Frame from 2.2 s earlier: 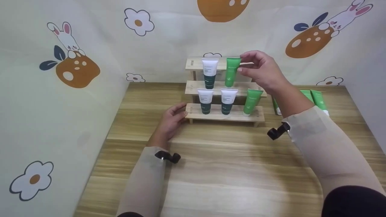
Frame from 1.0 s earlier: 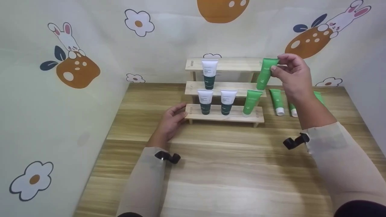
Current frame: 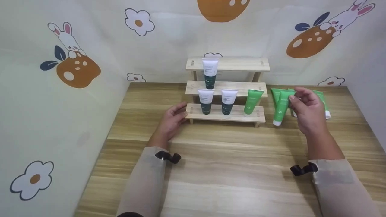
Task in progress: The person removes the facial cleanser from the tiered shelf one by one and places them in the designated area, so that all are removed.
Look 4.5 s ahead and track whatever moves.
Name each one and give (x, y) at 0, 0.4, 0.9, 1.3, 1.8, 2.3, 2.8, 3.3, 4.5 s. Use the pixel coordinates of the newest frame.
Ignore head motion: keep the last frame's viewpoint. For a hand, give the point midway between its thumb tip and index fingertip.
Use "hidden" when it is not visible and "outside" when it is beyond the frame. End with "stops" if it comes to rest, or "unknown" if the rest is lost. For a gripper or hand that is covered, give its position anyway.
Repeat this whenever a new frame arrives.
green facial cleanser tube: (282, 107) (280, 115) (277, 123) (274, 128) (274, 131) stops
right hand: (289, 94) (285, 101) (279, 107) (275, 110) (273, 113) (273, 114) (276, 106) (274, 92) (220, 63)

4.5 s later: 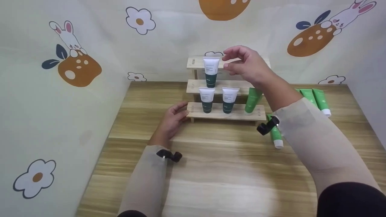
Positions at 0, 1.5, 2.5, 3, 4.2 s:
white and dark green cleanser tube: (211, 73) (234, 73) (276, 80) (291, 98) (298, 121)
right hand: (221, 61) (235, 65) (284, 66) (301, 84) (301, 105)

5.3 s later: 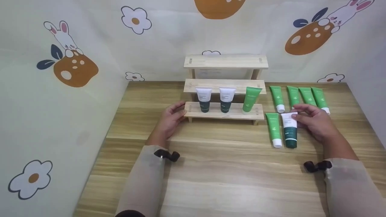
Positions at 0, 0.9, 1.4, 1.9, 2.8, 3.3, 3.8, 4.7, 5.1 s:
green facial cleanser tube: (250, 99) (250, 99) (250, 99) (250, 99) (250, 99) (251, 100) (261, 102) (301, 110) (316, 115)
right hand: (289, 113) (293, 113) (290, 106) (272, 104) (259, 93) (255, 93) (267, 91) (308, 95) (324, 99)

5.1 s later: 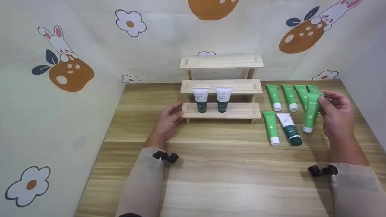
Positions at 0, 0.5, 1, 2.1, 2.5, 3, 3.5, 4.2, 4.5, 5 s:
green facial cleanser tube: (312, 112) (312, 120) (306, 125) (303, 130) stops
right hand: (318, 96) (315, 103) (309, 108) (301, 113) (304, 113) (306, 107) (281, 101) (245, 97) (238, 94) (229, 92)

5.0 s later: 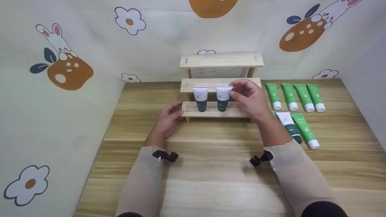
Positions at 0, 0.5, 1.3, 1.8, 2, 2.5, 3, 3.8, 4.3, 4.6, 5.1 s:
white and dark green cleanser tube: (223, 99) (226, 99) (252, 98) (273, 99) (283, 99) (312, 108) (325, 115) (322, 125) stops
right hand: (228, 91) (231, 91) (257, 88) (280, 87) (290, 87) (320, 93) (330, 98) (320, 108) (316, 111) stops

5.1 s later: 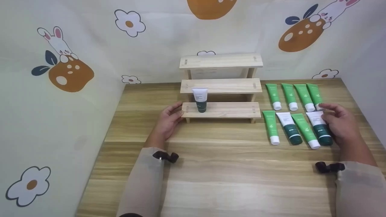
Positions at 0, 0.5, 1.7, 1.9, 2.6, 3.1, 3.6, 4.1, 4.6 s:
white and dark green cleanser tube: (201, 99) (201, 99) (201, 99) (201, 99) (201, 99) (201, 100) (208, 101) (226, 101) (251, 102)
right hand: (316, 112) (320, 109) (247, 99) (235, 101) (213, 97) (204, 94) (212, 95) (230, 91) (257, 91)

